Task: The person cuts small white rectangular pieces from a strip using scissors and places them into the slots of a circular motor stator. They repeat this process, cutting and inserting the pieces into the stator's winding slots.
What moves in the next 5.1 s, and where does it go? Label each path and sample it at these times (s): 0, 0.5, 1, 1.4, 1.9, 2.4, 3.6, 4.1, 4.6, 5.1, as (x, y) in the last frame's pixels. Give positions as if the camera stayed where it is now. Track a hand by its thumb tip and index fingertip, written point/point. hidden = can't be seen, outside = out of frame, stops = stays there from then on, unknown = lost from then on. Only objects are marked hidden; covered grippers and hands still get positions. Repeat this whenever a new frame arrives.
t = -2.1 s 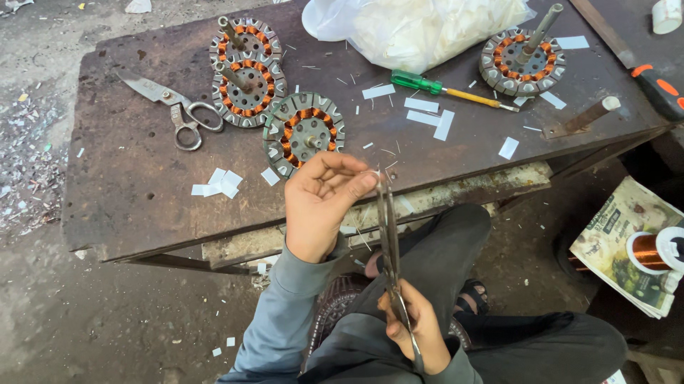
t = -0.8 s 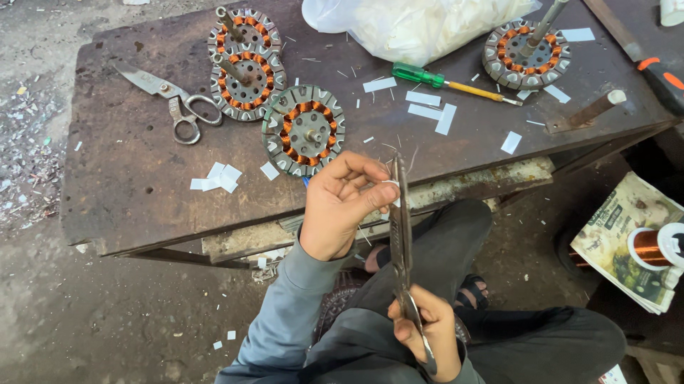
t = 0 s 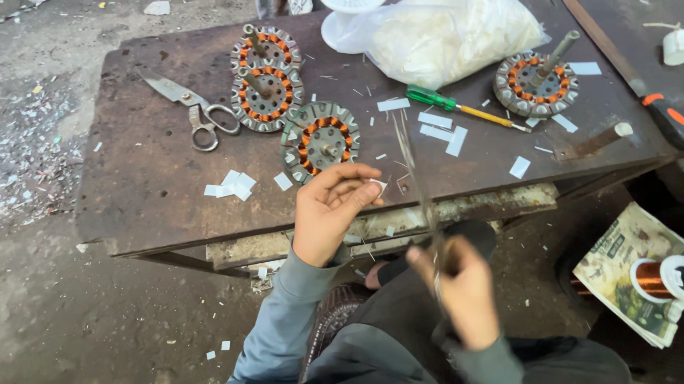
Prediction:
large steel tailor's scissors: (432, 219) (413, 140) (392, 137) stops
small white insulation piece: (378, 187) (373, 173) (382, 157) (398, 151) (376, 176) (339, 140) (319, 127) (317, 127) hidden hidden
left hand: (374, 192)/(372, 172) (364, 180)/(364, 166) (376, 165)/(380, 153) (392, 156)/(395, 149) (368, 179)/(354, 178) (284, 145)/(269, 134) (319, 136)/(308, 129) (316, 135)/(305, 126) (298, 145)/(281, 128) (252, 194)/(237, 183)
right hand: (413, 256)/(432, 266) (419, 176)/(441, 157) (393, 163)/(390, 150) (405, 152)/(401, 143) (380, 184)/(372, 161) (343, 143)/(345, 135) (328, 121)/(328, 101) (325, 123)/(318, 98) (365, 108)/(370, 97) (413, 191)/(416, 167)

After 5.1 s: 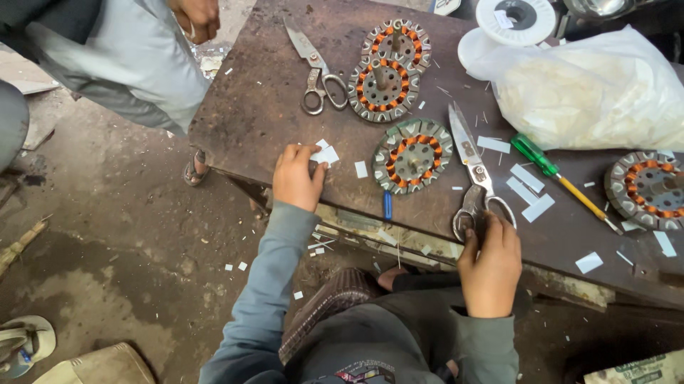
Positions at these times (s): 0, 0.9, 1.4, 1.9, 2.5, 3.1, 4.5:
large steel tailor's scissors: (478, 174) (429, 270) (433, 257) (433, 256) (419, 253) (465, 230) (359, 232)
small white insulation piece: (317, 157) (385, 210) (432, 207) (441, 208) (401, 213) (414, 256) (308, 146)
left hand: (324, 163)/(317, 148) (385, 215)/(383, 190) (429, 211)/(432, 195) (430, 214)/(433, 199) (403, 219)/(405, 204) (401, 259)/(405, 248) (308, 153)/(310, 124)
right hand: (472, 232)/(487, 213) (425, 297)/(405, 298) (408, 303)/(424, 281) (409, 296)/(424, 296) (391, 304)/(411, 286) (418, 267)/(430, 248) (360, 269)/(352, 266)

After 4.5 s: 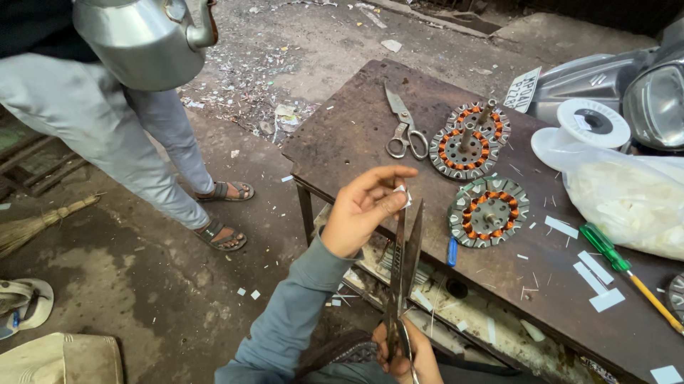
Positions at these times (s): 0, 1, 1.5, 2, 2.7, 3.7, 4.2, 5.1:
large steel tailor's scissors: (397, 297) (404, 302) (415, 310) (419, 314) (445, 319) (556, 274) stops
green-edged motor stator with copper windings: (488, 212) (488, 212) (488, 212) (488, 212) (488, 212) (488, 212) (488, 212) (502, 222)
small white insulation piece: (403, 195) (425, 218) (441, 216) (440, 235) (422, 212) (496, 280) (494, 298) (515, 210)
left hand: (402, 201)/(410, 178) (419, 219)/(424, 203) (433, 219)/(437, 202) (434, 233)/(435, 217) (413, 212)/(413, 199) (481, 281)/(487, 267) (483, 299)/(481, 297) (509, 204)/(512, 190)
right hand: (396, 333)/(379, 332) (415, 350)/(386, 345) (422, 361)/(387, 337) (424, 378)/(391, 349) (414, 359)/(415, 358) (502, 298)/(505, 284) (508, 301)/(507, 291) (524, 215)/(529, 213)

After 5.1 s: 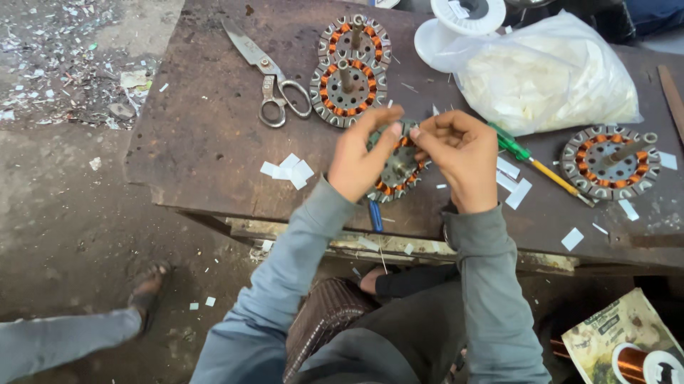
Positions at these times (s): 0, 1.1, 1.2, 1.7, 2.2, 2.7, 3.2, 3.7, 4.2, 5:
green-edged motor stator with copper windings: (393, 162) (391, 163) (393, 164) (400, 167) (437, 197) (417, 216) (409, 148) (413, 166) stops
small white insulation piece: (407, 129) (412, 133) (411, 131) (418, 138) hidden hidden hidden hidden hidden hidden
small blue-handled screwdriver: (375, 212) (375, 212) (375, 212) (375, 212) (375, 212) (370, 214) (366, 216) (353, 226) (416, 238) outside
left hand: (398, 126)/(397, 106) (408, 137)/(398, 125) (407, 134)/(398, 123) (416, 140)/(407, 129) (434, 204)/(433, 172) (396, 234)/(412, 216) (371, 221)/(363, 195) (347, 241)/(354, 227) (417, 255)/(419, 237) outside
right hand: (418, 132)/(423, 126) (416, 137)/(414, 124) (413, 137)/(410, 123) (422, 138)/(430, 121) (493, 182)/(480, 168) (406, 169)/(423, 198) (409, 123)/(427, 148) (578, 334)/(631, 310) outside outside

